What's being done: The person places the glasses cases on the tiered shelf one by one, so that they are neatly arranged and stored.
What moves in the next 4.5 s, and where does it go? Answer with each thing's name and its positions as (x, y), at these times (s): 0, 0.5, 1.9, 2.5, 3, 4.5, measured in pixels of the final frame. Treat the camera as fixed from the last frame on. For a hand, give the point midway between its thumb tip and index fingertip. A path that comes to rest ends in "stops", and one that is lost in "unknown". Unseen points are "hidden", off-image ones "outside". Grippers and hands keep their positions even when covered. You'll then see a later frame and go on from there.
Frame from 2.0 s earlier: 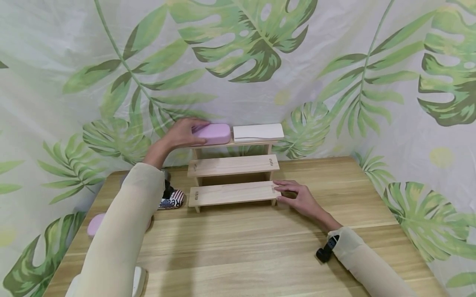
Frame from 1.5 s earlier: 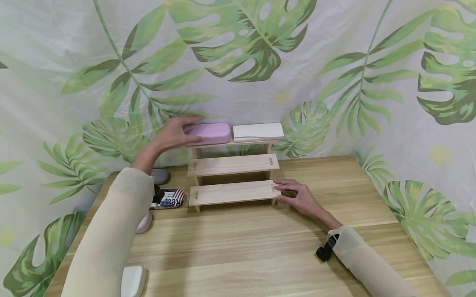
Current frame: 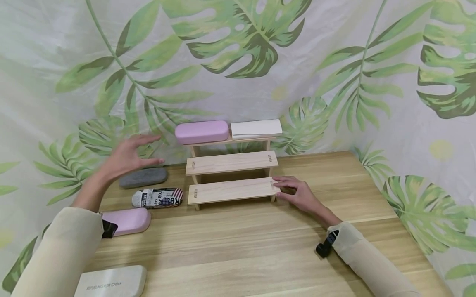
newspaper and flag print glasses case: (157, 197) (157, 197) (158, 196) (158, 197) (156, 195) (151, 184)
left hand: (155, 150) (158, 168) (165, 194) (163, 195) (162, 194) (154, 184)

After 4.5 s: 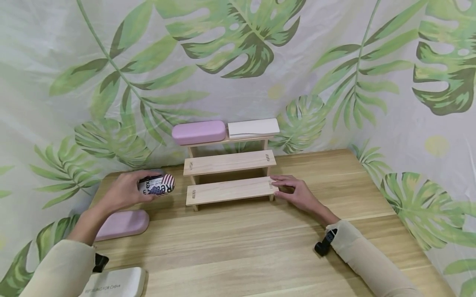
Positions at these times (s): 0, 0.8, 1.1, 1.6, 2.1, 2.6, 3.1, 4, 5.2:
newspaper and flag print glasses case: (149, 186) (160, 180) (171, 177) (188, 174) (205, 169) (217, 165) (230, 162) (248, 160) (257, 156)
left hand: (152, 185) (164, 179) (173, 176) (190, 172) (207, 169) (219, 164) (231, 162) (250, 159) (259, 157)

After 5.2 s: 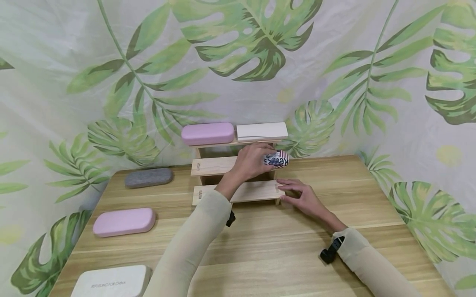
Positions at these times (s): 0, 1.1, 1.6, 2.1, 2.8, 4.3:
left hand: (267, 159) (268, 158) (268, 159) (265, 161) (251, 175) (198, 220)

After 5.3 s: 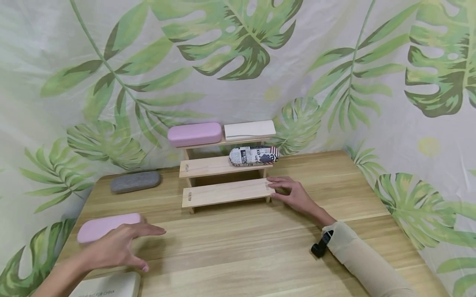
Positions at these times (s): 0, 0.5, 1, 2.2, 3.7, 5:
white rounded glasses case with lettering: (104, 288) (104, 288) (104, 288) (105, 286) (118, 270) (139, 224)
left hand: (151, 249) (137, 262) (130, 271) (128, 279) (140, 261) (161, 215)

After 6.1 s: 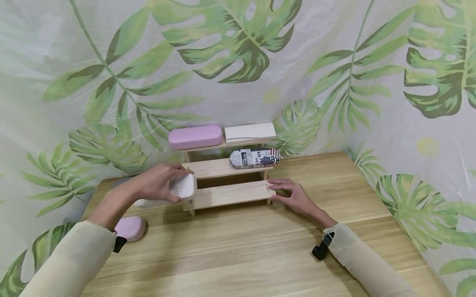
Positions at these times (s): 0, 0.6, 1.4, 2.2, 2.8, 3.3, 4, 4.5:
white rounded glasses case with lettering: (162, 191) (175, 178) (186, 170) (195, 167) (200, 165) stops
left hand: (180, 186) (187, 174) (199, 167) (208, 166) (211, 164) (212, 164) (207, 166) (208, 166)

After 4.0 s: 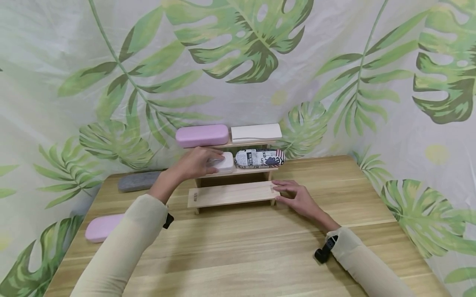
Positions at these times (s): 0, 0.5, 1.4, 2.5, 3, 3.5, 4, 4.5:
left hand: (213, 165) (213, 165) (200, 170) (167, 188) (158, 197) (146, 206) (133, 219) (124, 226)

